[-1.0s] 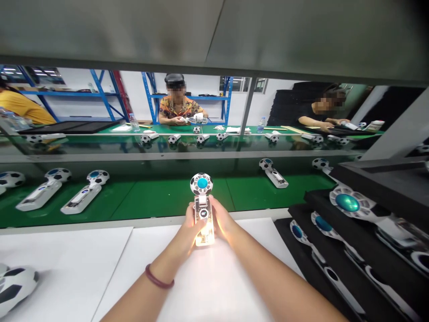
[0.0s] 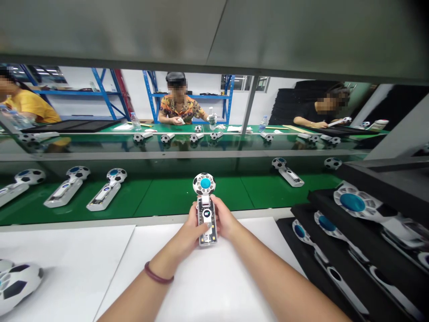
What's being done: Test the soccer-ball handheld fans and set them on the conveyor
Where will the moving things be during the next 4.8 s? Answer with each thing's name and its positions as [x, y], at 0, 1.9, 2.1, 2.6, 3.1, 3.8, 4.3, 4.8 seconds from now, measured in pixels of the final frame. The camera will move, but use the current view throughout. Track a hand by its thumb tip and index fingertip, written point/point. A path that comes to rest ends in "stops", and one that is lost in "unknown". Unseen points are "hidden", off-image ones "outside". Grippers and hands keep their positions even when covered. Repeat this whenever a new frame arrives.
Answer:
soccer-ball handheld fan: [206, 209] [167, 179] [224, 169] stops
soccer-ball handheld fan: [68, 186] [68, 186] [68, 186] [110, 180] [163, 180] [157, 215] [155, 219] [167, 220]
soccer-ball handheld fan: [107, 189] hidden [149, 176] [132, 181] [185, 187] [197, 212] [210, 211] [202, 210]
left hand: [215, 221]/[206, 203] [166, 171]/[160, 163] [163, 177]/[153, 172] [135, 190]/[119, 191] [182, 205]/[177, 199] [168, 204]/[165, 200] [153, 204]/[166, 204] [181, 220]/[176, 208]
right hand: [210, 195]/[200, 203] [203, 202]/[196, 202] [201, 203]/[195, 203] [199, 205]/[195, 204] [202, 201]/[196, 188] [195, 209]/[195, 200] [210, 193]/[206, 198] [197, 219]/[199, 202]

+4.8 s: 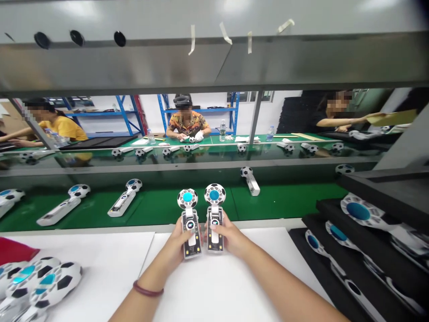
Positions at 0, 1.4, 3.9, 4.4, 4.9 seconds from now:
soccer-ball handheld fan: [190, 224] [195, 226] [200, 190] [222, 191] [222, 191]
soccer-ball handheld fan: [215, 218] [215, 222] hidden [266, 188] [266, 188]
soccer-ball handheld fan: [64, 204] [64, 204] [64, 204] [64, 204] [147, 195]
soccer-ball handheld fan: [125, 197] [125, 197] hidden [192, 190] [164, 199]
left hand: [197, 227]/[191, 216] [202, 236]/[196, 217] [197, 193]/[188, 184] [197, 204]/[195, 193] [159, 211]/[153, 208]
right hand: [211, 226]/[212, 210] [212, 238]/[212, 212] unknown

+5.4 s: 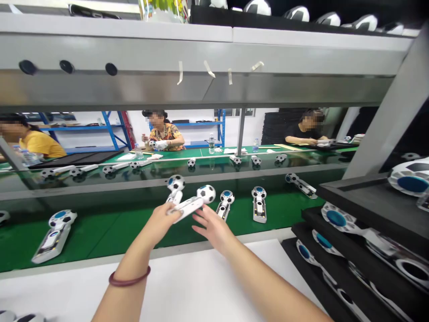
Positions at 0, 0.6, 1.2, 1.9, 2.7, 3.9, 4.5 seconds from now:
soccer-ball handheld fan: [174, 192] [179, 206] [190, 232] [195, 245] stops
soccer-ball handheld fan: [193, 203] [209, 216] [221, 232] [218, 237] stops
left hand: [180, 213]/[178, 212] [181, 195]/[188, 194] [194, 213]/[194, 212] [202, 252]/[194, 229] [205, 252]/[197, 230] [205, 259]/[196, 231] [204, 258]/[194, 230]
right hand: [203, 211]/[200, 205] [208, 208]/[205, 203] [215, 220]/[215, 217] [215, 253]/[216, 228] stops

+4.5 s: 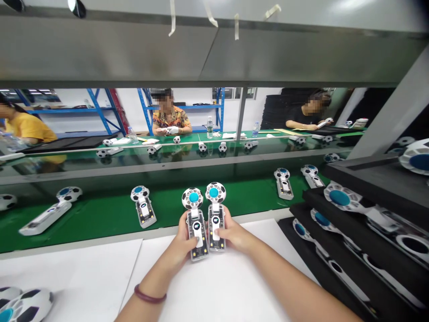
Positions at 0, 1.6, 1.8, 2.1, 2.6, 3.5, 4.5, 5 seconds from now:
soccer-ball handheld fan: [196, 224] hidden [198, 179] [252, 185] stops
soccer-ball handheld fan: [217, 216] hidden [277, 159] [246, 172] [289, 175] stops
soccer-ball handheld fan: [143, 206] [143, 206] [143, 206] [143, 206] [176, 192] hidden hidden hidden
soccer-ball handheld fan: [50, 211] [50, 211] [50, 211] [50, 211] [50, 211] hidden hidden [192, 240]

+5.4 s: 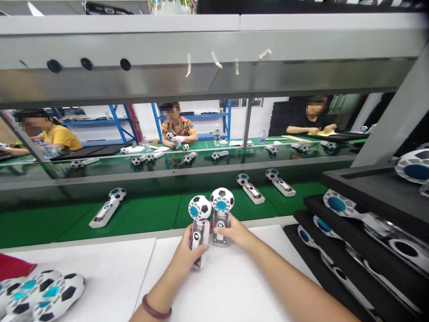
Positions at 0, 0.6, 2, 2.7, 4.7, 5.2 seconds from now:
soccer-ball handheld fan: [222, 216] [220, 225] [219, 225] [219, 226] [256, 246] [281, 211]
soccer-ball handheld fan: [198, 230] [196, 230] [195, 228] [196, 227] [165, 248] [132, 221]
left hand: [206, 242]/[197, 221] [200, 230]/[193, 218] [201, 233]/[195, 218] [204, 236]/[194, 217] [163, 235]/[172, 217] unknown
right hand: [214, 228]/[215, 211] [219, 237]/[217, 223] [217, 234]/[215, 222] [217, 237]/[216, 217] [255, 246]/[238, 227] unknown

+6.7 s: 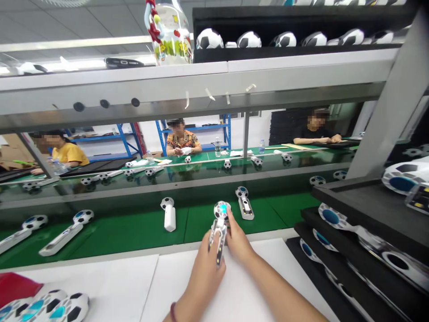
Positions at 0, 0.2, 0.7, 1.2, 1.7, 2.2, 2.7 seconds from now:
soccer-ball handheld fan: [219, 231] [215, 239] [213, 258] stops
left hand: [219, 254]/[220, 229] [221, 275]/[219, 244] [216, 261]/[204, 237] [218, 260]/[199, 235] [219, 260]/[200, 234] [219, 266]/[200, 235] [220, 267]/[201, 235]
right hand: [225, 231]/[225, 208] [224, 231]/[217, 214] [219, 240]/[213, 220] [216, 237]/[215, 227] [212, 245]/[212, 227] stops

